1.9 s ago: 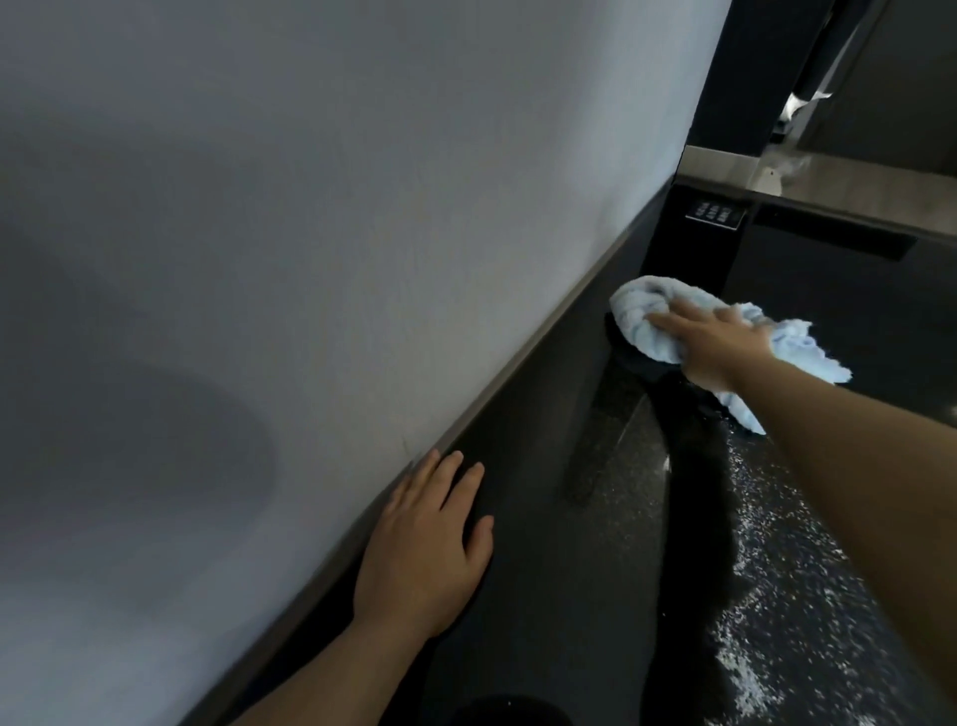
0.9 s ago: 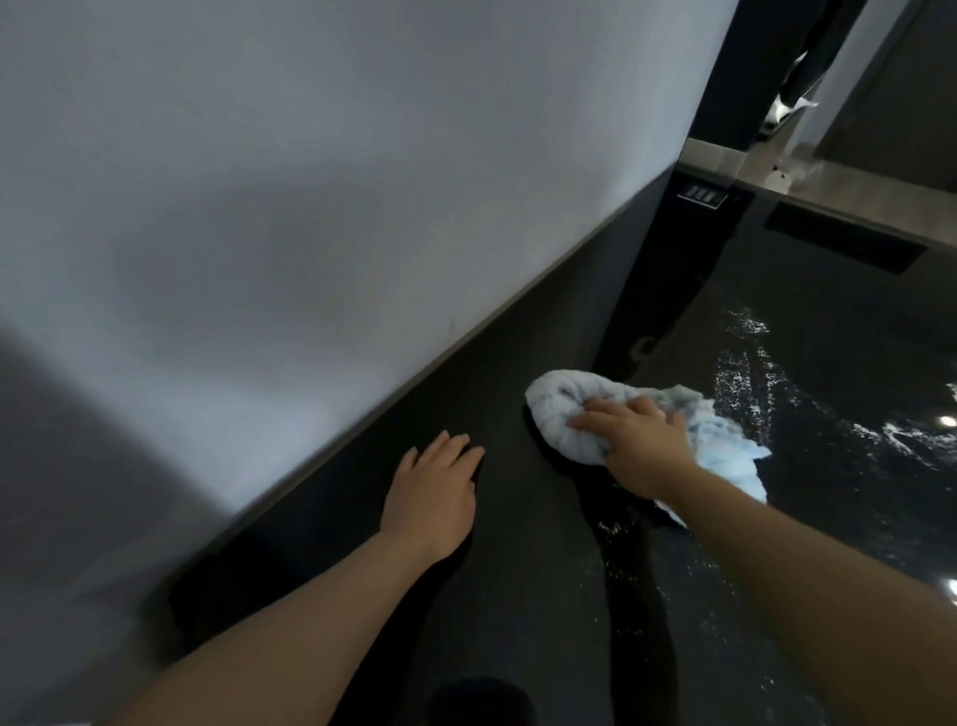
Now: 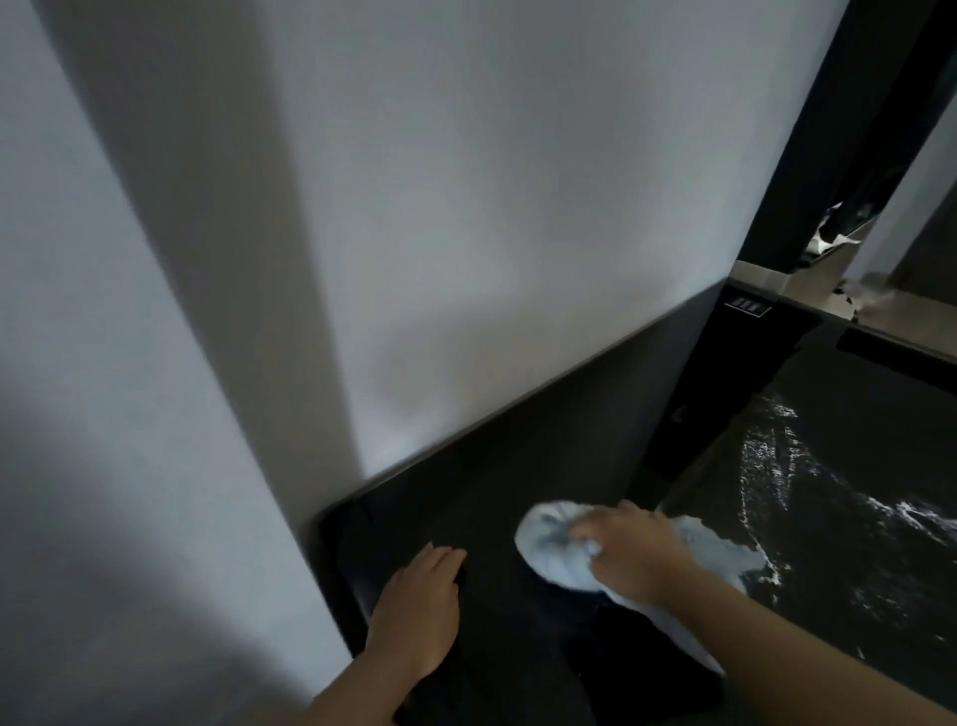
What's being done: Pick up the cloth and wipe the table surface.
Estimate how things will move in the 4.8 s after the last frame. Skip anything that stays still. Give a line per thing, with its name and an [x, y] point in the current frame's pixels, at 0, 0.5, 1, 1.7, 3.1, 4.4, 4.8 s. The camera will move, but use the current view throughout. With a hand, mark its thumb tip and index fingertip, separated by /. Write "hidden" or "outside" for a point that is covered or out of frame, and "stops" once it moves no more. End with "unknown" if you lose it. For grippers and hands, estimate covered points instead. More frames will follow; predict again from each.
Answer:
light blue cloth: [628, 557] outside outside outside outside outside outside
left hand: [452, 566]/[463, 530] outside/[368, 696] outside outside outside outside outside
right hand: [592, 545]/[566, 531] [555, 715]/[548, 626] outside/[532, 708] outside outside outside outside

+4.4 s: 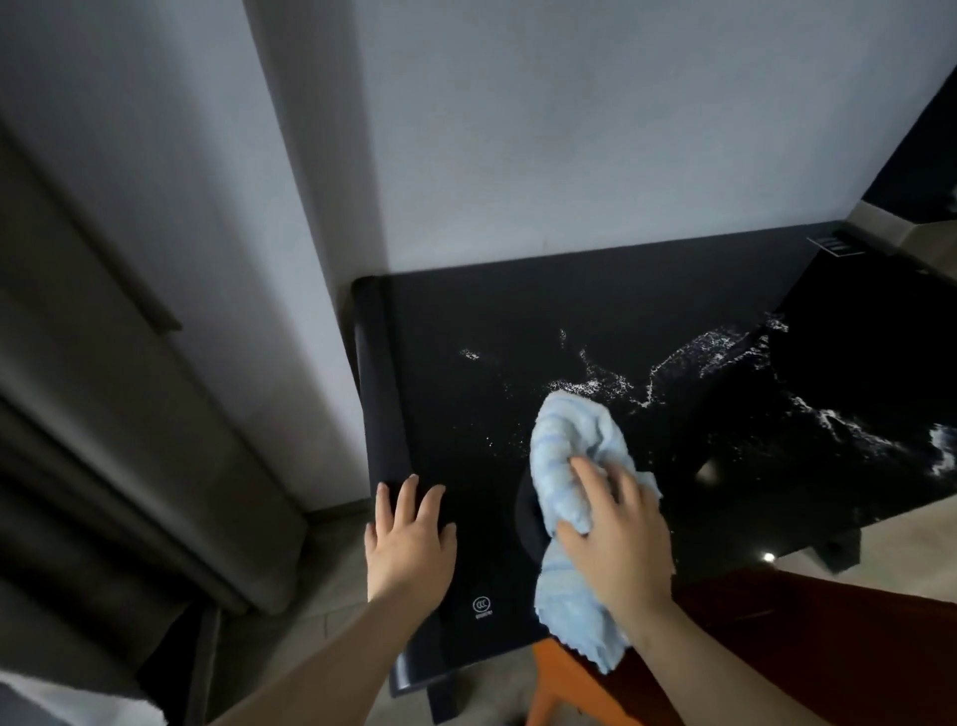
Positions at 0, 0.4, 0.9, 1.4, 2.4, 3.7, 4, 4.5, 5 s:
light blue cloth: [586, 516] [607, 518] [498, 475] [495, 458] [467, 396] [506, 350] [468, 316] [448, 397] [452, 439]
left hand: [446, 512]/[436, 473] [441, 521]/[435, 479] [371, 465]/[376, 442] [362, 405]/[374, 390] [382, 390]/[385, 361] [426, 362]/[431, 340] [369, 369]/[359, 341] [350, 401]/[345, 370] [342, 437]/[343, 413]
right hand: [563, 519]/[576, 464] [569, 539]/[585, 472] [477, 447]/[489, 450] [470, 444]/[490, 412] [452, 367]/[455, 341] [481, 349]/[447, 337] [449, 301]/[431, 276] [412, 410]/[392, 418] [418, 442]/[385, 425]

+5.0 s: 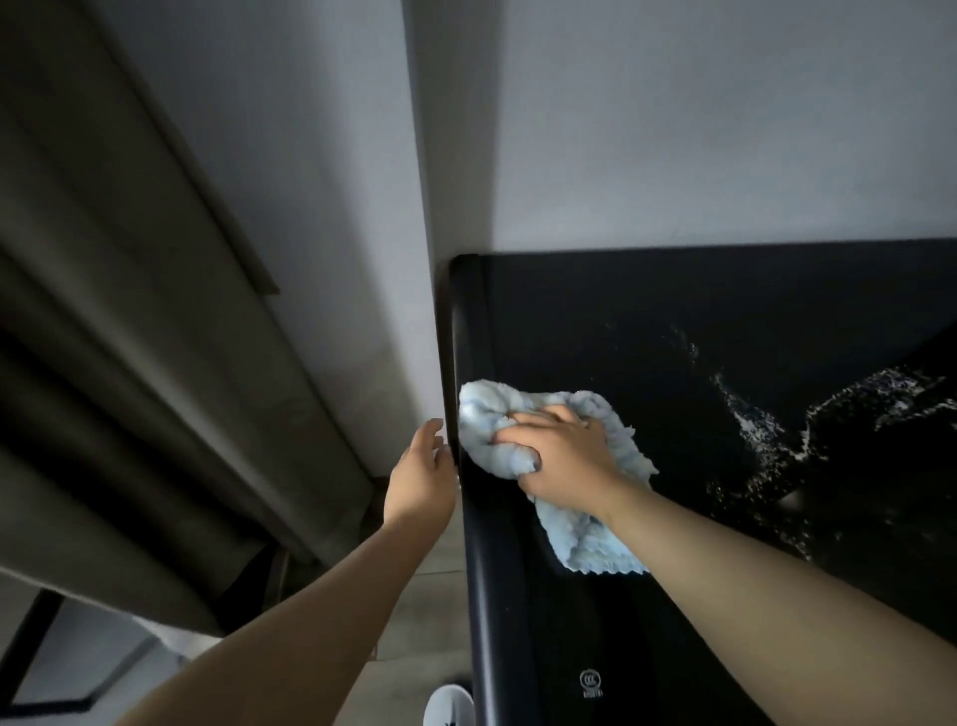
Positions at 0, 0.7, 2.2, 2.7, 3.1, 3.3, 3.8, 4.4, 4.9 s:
light blue cloth: [561, 467] outside outside [845, 344] [806, 296] [786, 323] [735, 344] [700, 347] [660, 341]
left hand: [439, 446]/[439, 416] outside outside/[956, 287] [701, 327]/[664, 304] [584, 355]/[542, 333] [575, 357]/[530, 345] [577, 357]/[530, 344] [572, 353]/[532, 341] [558, 359]/[531, 345]
right hand: [521, 465]/[485, 438] outside outside [841, 295]/[842, 248] [795, 258]/[794, 228] [741, 293]/[767, 266] [703, 336]/[673, 314] [667, 354]/[626, 336] [639, 348]/[593, 332]

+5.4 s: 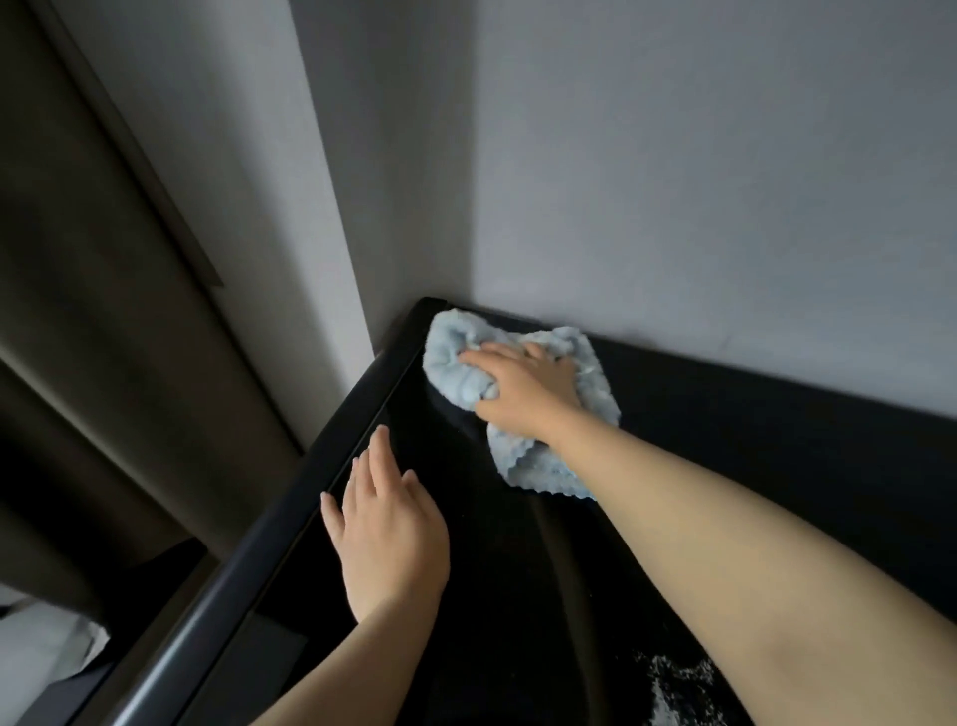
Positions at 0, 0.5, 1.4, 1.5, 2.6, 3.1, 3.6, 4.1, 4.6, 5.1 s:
light blue cloth: [523, 397] [651, 513] [710, 434] [656, 462] [724, 636] outside outside outside outside outside
left hand: [400, 472]/[372, 424] [421, 474]/[402, 429] [456, 480]/[456, 448] [455, 482]/[457, 451] [485, 535]/[480, 477] [591, 625]/[593, 560] [859, 709]/[772, 584] [854, 702]/[753, 574] [778, 645]/[762, 567] [804, 594]/[717, 501]
right hand: [478, 390]/[454, 350] [641, 498]/[578, 457] [655, 409]/[650, 406] [603, 434]/[591, 420] [654, 615]/[622, 540] outside/[815, 640] outside outside outside outside

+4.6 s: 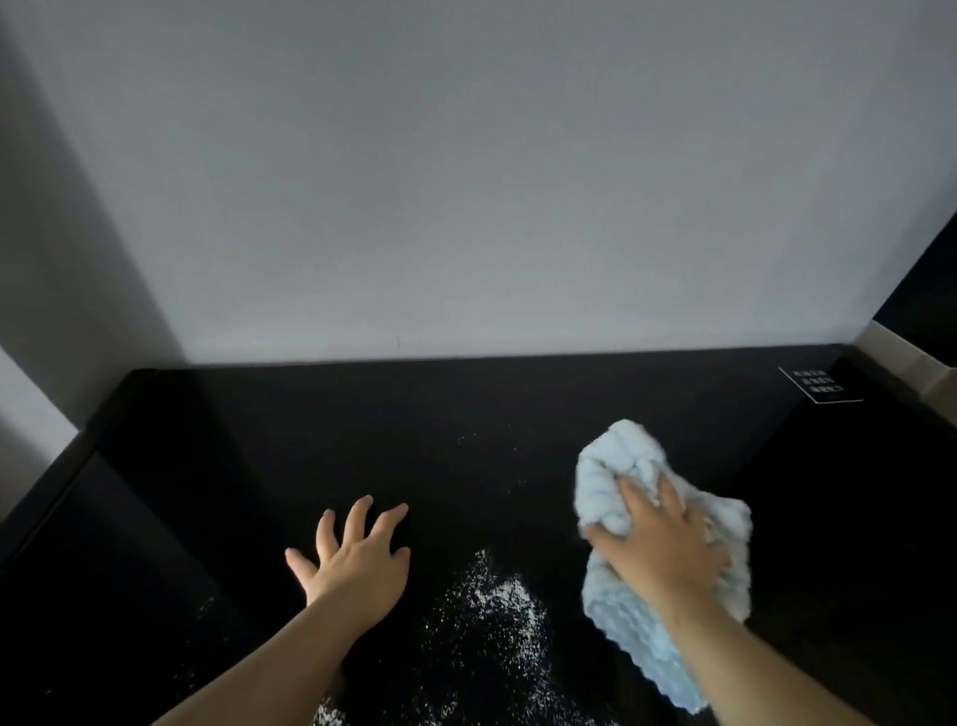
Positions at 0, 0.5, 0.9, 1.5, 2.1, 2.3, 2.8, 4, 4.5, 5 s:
light blue cloth: [655, 557] [676, 524] [634, 464] [536, 469] [481, 499] [506, 472] [586, 425] [657, 538] [643, 693] [737, 702]
left hand: [402, 534]/[400, 489] [417, 495]/[371, 456] [422, 495]/[372, 455] [401, 500]/[373, 454] [372, 493]/[374, 452] [380, 492]/[375, 452] [383, 496]/[372, 452] [383, 517]/[388, 485] [495, 557]/[498, 516] [540, 579]/[531, 563]
right hand: [589, 527]/[612, 482] [626, 474]/[661, 448] [608, 425]/[623, 408] [505, 443]/[513, 432] [441, 525]/[411, 508] [467, 469]/[453, 452] [563, 386]/[576, 369] [636, 498]/[631, 485] [614, 662]/[583, 602] [692, 647]/[669, 599]

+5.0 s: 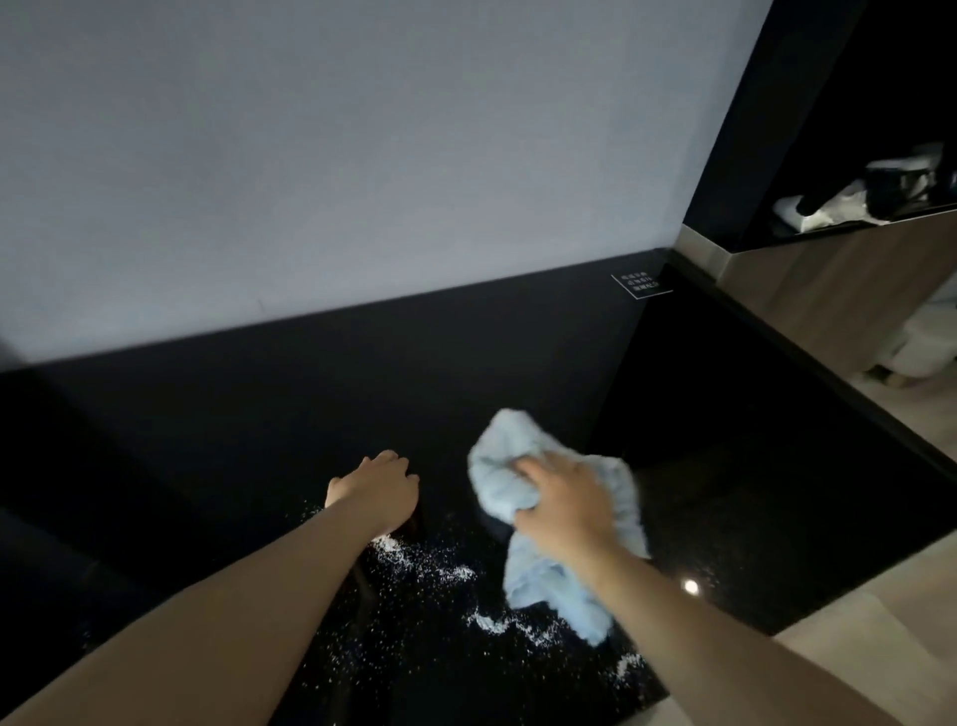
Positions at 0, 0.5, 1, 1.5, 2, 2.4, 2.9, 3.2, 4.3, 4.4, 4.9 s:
light blue cloth: [553, 521] [722, 550] [704, 553] [627, 569] [811, 514] [661, 586] [546, 650] [553, 618] [371, 626] [459, 533] [305, 575]
left hand: [405, 475]/[403, 468] [421, 507]/[417, 480] [429, 531]/[426, 496] [452, 524]/[446, 498] [552, 562]/[520, 478] [509, 517]/[505, 485] [365, 581]/[379, 525] [280, 617]/[293, 553] [38, 657]/[37, 634] [28, 646]/[36, 617] [43, 643]/[41, 601]
right hand: [519, 492]/[506, 465] [675, 520]/[690, 485] [661, 524]/[666, 493] [613, 539]/[610, 482] [760, 482]/[758, 462] [642, 566]/[626, 540] [479, 703]/[504, 612] [518, 581]/[537, 520] [350, 565]/[346, 553] [435, 489]/[440, 471] [255, 571]/[230, 535]

